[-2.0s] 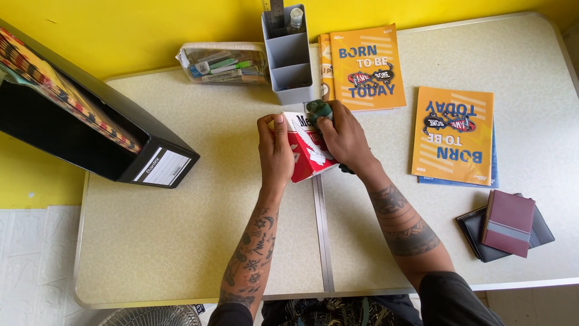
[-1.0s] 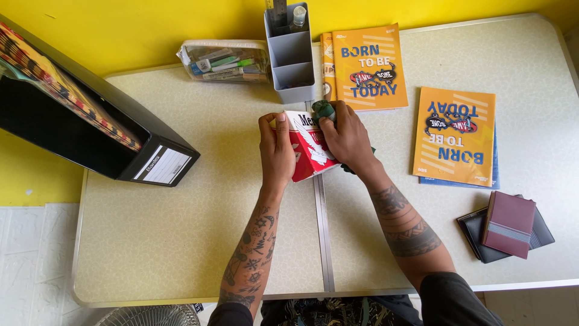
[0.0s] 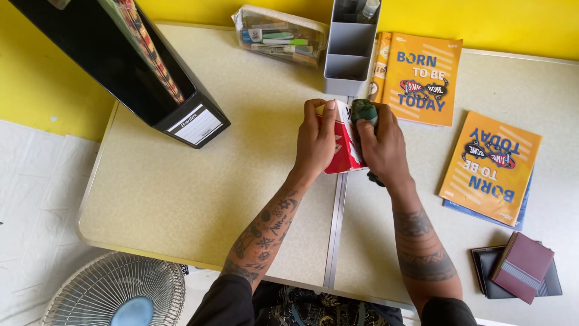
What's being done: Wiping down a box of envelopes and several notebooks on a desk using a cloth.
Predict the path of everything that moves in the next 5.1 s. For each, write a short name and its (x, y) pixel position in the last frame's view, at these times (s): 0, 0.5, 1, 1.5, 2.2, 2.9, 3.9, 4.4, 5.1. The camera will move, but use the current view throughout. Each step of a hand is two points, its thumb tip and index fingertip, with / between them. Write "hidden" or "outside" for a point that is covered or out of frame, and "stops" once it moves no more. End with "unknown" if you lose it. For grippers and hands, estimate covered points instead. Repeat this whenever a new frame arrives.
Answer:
red and white envelope box: (344, 140) (346, 139) (339, 142) (342, 140) (349, 140) (329, 140) (336, 129) (344, 135) (340, 133)
green plaid cloth: (364, 113) (368, 114) (354, 116) (362, 114) (380, 118) (365, 115) (366, 110) (356, 125) (363, 121)
left hand: (330, 104)/(329, 107) (329, 103)/(329, 107) (329, 103)/(330, 107) (328, 103)/(328, 107) (324, 103)/(326, 106) (314, 110)/(305, 106) (309, 122)/(321, 121) (322, 116)/(331, 119) (335, 115)/(327, 109)
right hand: (365, 120)/(369, 109) (370, 118)/(375, 111) (357, 126)/(362, 112) (360, 121)/(368, 113) (371, 113)/(386, 121) (357, 111)/(367, 120) (366, 113)/(373, 104) (353, 128)/(360, 118) (362, 112)/(368, 118)

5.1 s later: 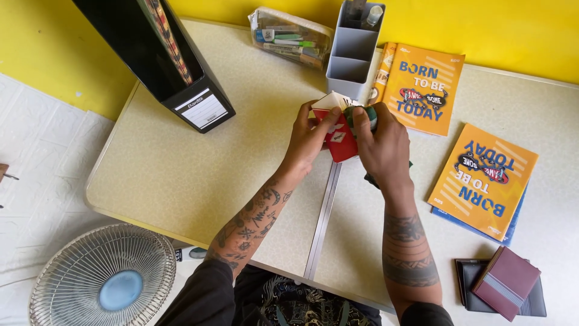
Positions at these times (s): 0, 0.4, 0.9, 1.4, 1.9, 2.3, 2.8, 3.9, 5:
red and white envelope box: (338, 129) (347, 129) (336, 128) (346, 130) (347, 131) (339, 126) (341, 134) (355, 140) (362, 134)
green plaid cloth: (360, 118) (370, 131) (355, 122) (357, 132) (362, 130) (360, 133) (378, 145) (367, 124) (414, 175)
left hand: (334, 110)/(329, 105) (345, 93)/(332, 88) (330, 87)/(336, 88) (330, 87)/(336, 89) (327, 84)/(336, 90) (328, 84)/(335, 90) (334, 89)/(341, 96) (355, 95)/(358, 99) (325, 106)/(329, 92)
right hand: (359, 108)/(366, 116) (374, 104)/(373, 108) (359, 117)/(360, 113) (364, 122)/(368, 124) (374, 115)/(368, 118) (355, 117)/(360, 124) (373, 114)/(374, 116) (378, 105)/(372, 110) (380, 138)/(394, 117)

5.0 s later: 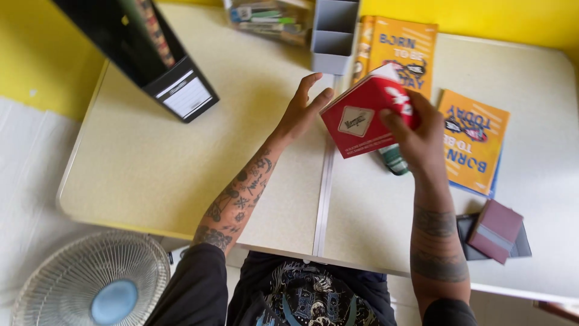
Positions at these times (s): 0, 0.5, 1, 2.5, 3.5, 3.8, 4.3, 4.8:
red and white envelope box: (366, 112) (300, 86) (299, 82) (296, 51) stops
green plaid cloth: (394, 159) (394, 159) (394, 159) (394, 159) (539, 151) (547, 158) (542, 145) (397, 94)
orange 'Born To Be Today' notebook: (470, 141) (470, 141) (470, 141) (470, 141) (498, 139) (494, 140) (439, 126) (336, 119)
left hand: (323, 88)/(321, 74) (255, 71)/(267, 65) (274, 81)/(262, 66) (294, 68)/(261, 43) (526, 134)/(527, 91) (519, 134)/(519, 93) (448, 119)/(457, 92) (312, 95)/(319, 99)
right hand: (385, 114)/(395, 93) (320, 100)/(338, 72) (324, 96)/(340, 71) (333, 98)/(342, 69) outside outside (566, 140)/(573, 133) (408, 101)/(416, 75)

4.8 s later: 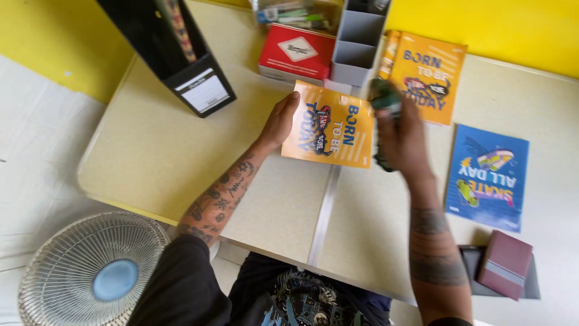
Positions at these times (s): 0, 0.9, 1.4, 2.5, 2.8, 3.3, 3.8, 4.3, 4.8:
green plaid cloth: (384, 104) (305, 98) (329, 90) (333, 105) (293, 121) (333, 105) (284, 123) (341, 101) (293, 120)
orange 'Born To Be Today' notebook: (328, 125) (320, 127) (314, 131) (317, 131) (317, 133) (315, 133) (307, 128) (322, 130) (315, 130)
left hand: (300, 99)/(309, 104) (269, 109)/(292, 94) (290, 123)/(277, 97) (281, 119)/(294, 107) (261, 115)/(286, 114) (280, 118)/(289, 112) (255, 109)/(282, 102) (299, 130)/(306, 114) (264, 112)/(291, 109)
right hand: (381, 111)/(391, 85) (294, 106)/(308, 85) (319, 92)/(330, 74) (330, 97)/(343, 83) (281, 118)/(298, 98) (321, 98)/(337, 84) (272, 122)/(289, 100) (324, 99)/(343, 83) (272, 129)/(286, 99)

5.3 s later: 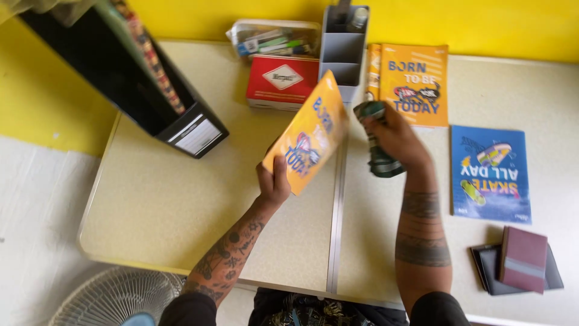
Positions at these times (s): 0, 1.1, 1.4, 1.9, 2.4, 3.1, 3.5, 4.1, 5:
green plaid cloth: (377, 136) (345, 128) (309, 145) (356, 127) (311, 147) (356, 130) (326, 150) (338, 143) (342, 135)
orange 'Born To Be Today' notebook: (308, 136) (334, 149) (336, 149) (336, 157) (331, 151) (341, 155) (341, 156) (345, 157) (347, 155)
left hand: (281, 152)/(290, 149) (304, 164)/(280, 130) (281, 142)/(290, 129) (301, 153)/(300, 136) (279, 142)/(299, 130) (301, 150)/(309, 131) (283, 148)/(306, 134) (298, 152)/(310, 137) (306, 154)/(315, 135)
right hand: (366, 121)/(363, 113) (332, 130)/(338, 105) (290, 159)/(299, 130) (342, 130)/(355, 111) (292, 161)/(304, 131) (336, 130)/(356, 113) (307, 170)/(317, 139) (317, 141)/(339, 123) (320, 135)/(340, 118)

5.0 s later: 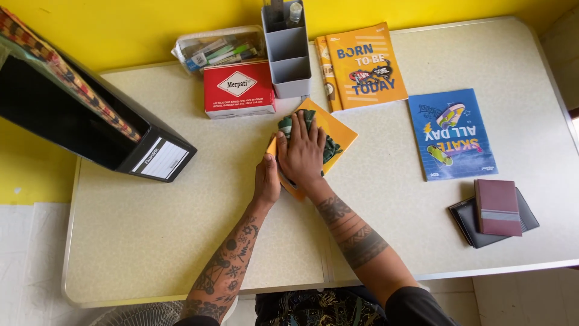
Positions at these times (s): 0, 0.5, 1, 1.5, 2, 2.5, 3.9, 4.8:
green plaid cloth: (303, 129) (311, 135) (293, 141) (329, 135) (286, 158) (367, 129) (315, 148) (300, 154)
orange 'Born To Be Today' notebook: (310, 148) (305, 151) (309, 153) (301, 156) (304, 148) (301, 147) (317, 168) (319, 162)
left hand: (269, 155)/(277, 135) (270, 151)/(272, 140) (259, 156)/(280, 143) (271, 156)/(273, 141) (255, 149)/(266, 138) (257, 138)/(264, 133) (287, 137)/(289, 136) (271, 135)/(281, 144)
right hand: (281, 134)/(298, 114) (302, 151)/(302, 124) (278, 145)/(292, 124) (318, 139)/(326, 116) (275, 174)/(286, 143) (353, 136)/(362, 116) (311, 163)/(312, 133) (296, 171)/(296, 149)

